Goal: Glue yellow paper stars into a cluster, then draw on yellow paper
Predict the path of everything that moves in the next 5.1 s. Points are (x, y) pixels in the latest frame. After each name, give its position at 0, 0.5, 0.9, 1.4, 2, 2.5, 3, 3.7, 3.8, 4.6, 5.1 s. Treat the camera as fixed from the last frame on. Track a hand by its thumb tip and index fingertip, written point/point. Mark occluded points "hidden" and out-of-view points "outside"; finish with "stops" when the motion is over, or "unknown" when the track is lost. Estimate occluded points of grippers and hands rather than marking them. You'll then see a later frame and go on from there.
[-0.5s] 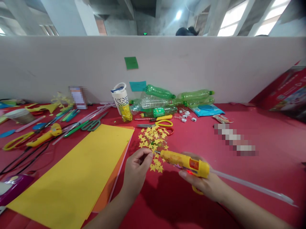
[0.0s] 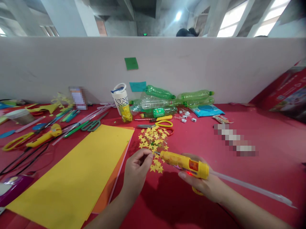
yellow hot glue gun: (189, 165) (188, 166) (188, 168) (184, 154) (180, 155) stops
small yellow paper star: (153, 153) (154, 153) (154, 155) (161, 162) (167, 171) (168, 156) (165, 157) (164, 154) (164, 154) (160, 150) (160, 150)
left hand: (152, 154)/(153, 158) (152, 154)/(153, 159) (153, 157)/(154, 161) (161, 161)/(161, 169) (164, 170)/(164, 173) (162, 165)/(163, 155) (163, 165)/(162, 149) (164, 165)/(165, 154) (164, 165)/(165, 154) (159, 164)/(160, 153) (156, 164)/(154, 171)
right hand: (180, 173)/(179, 167) (181, 174)/(180, 161) (179, 176)/(185, 178) (195, 160)/(192, 158) (173, 170)/(170, 170) (174, 154)/(174, 157) (171, 155)/(170, 157) (170, 154)/(168, 155) (171, 154)/(169, 155) (177, 144)/(177, 146) (174, 151)/(169, 153)

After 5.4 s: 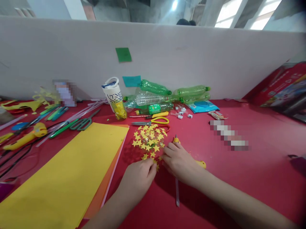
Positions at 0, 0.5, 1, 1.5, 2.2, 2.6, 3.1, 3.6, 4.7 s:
yellow hot glue gun: (176, 144) (176, 144) (176, 144) (176, 144) (176, 154) (193, 162) (190, 166) hidden hidden
small yellow paper star: hidden (157, 165) (161, 162) (164, 167) (155, 161) (153, 157) (153, 157) (153, 157) (154, 160)
left hand: (153, 164)/(151, 175) (159, 166)/(155, 178) (162, 164)/(159, 174) (162, 168)/(162, 175) (154, 160)/(153, 169) (151, 156)/(150, 164) (151, 158)/(151, 166) (151, 157)/(152, 166) (151, 164)/(153, 168)
right hand: (164, 161)/(167, 163) (163, 164)/(165, 166) (166, 168)/(164, 168) (166, 164)/(168, 169) (189, 161)/(183, 155) (184, 172)/(180, 164) (183, 177)/(178, 171) unknown

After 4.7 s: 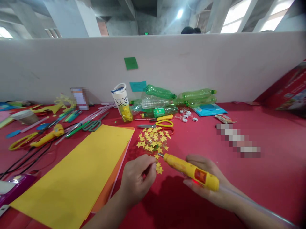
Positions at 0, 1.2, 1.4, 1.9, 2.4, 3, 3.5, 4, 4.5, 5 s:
small yellow paper star: (157, 161) (168, 177) (170, 170) (170, 156) (168, 161) (166, 158) (164, 159) (161, 152) stops
left hand: (153, 164)/(156, 168) (165, 178)/(163, 182) (165, 174)/(167, 179) (166, 175)/(160, 152) (165, 171)/(163, 154) (164, 171)/(165, 157) (164, 169)/(165, 157) (162, 168)/(162, 155) (146, 156)/(147, 160) (134, 146)/(133, 141)

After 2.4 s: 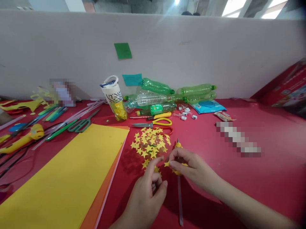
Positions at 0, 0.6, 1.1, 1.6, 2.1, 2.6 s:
small yellow paper star: (167, 164) (165, 161) (163, 162) (159, 155) stops
left hand: (166, 180)/(162, 159) (164, 179)/(165, 163) (164, 178)/(165, 163) (161, 176)/(162, 159) (143, 166)/(144, 170) (129, 150)/(128, 144)
right hand: (171, 162)/(172, 165) (170, 159)/(170, 162) (168, 160)/(169, 159) (174, 152)/(176, 155) (187, 145)/(185, 146) (201, 173)/(197, 167)

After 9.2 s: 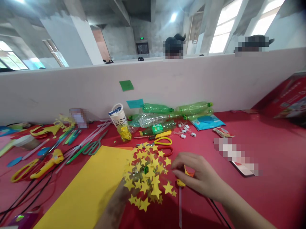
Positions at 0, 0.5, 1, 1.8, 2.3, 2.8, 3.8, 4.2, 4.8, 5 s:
star-covered plastic bottle-top ornament: hidden hidden (143, 154) (129, 145) (130, 145) (131, 146) (133, 148) (133, 151) (129, 150) (133, 151)
small white LED light module: hidden hidden (184, 131) (161, 164) (157, 164) (157, 165) (152, 154) (151, 155) (150, 157) (153, 158)
right hand: (175, 171)/(174, 174) (193, 137)/(191, 140) (180, 134)/(181, 131) (161, 164)/(161, 166) (158, 166)/(154, 165) (159, 170)/(149, 154) (155, 160)/(156, 160) (152, 155)/(158, 159) (152, 162)/(151, 160) (153, 162)/(150, 161)

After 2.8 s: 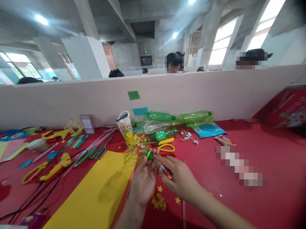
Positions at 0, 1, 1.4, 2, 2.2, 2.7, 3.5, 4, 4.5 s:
star-covered plastic bottle-top ornament: (138, 150) (140, 151) (140, 154) (137, 153) (140, 154) (141, 152) (149, 150) (161, 151) (196, 136)
small white LED light module: (163, 169) (158, 158) (157, 158) (156, 160) (158, 161) (157, 160) (159, 161) hidden hidden
left hand: (148, 158)/(152, 147) (152, 158)/(157, 149) (152, 158)/(155, 150) (150, 160)/(153, 152) (151, 161)/(154, 153) (151, 159)/(155, 154) (158, 159)/(159, 155) (164, 163)/(163, 159) (163, 171)/(162, 163)
right hand: (164, 173)/(154, 157) (160, 163)/(161, 163) (158, 158)/(163, 162) (158, 165)/(156, 162) (159, 165)/(156, 163) (158, 164)/(159, 163) (169, 157)/(168, 154) (169, 163)/(166, 156) (195, 144)/(197, 139)

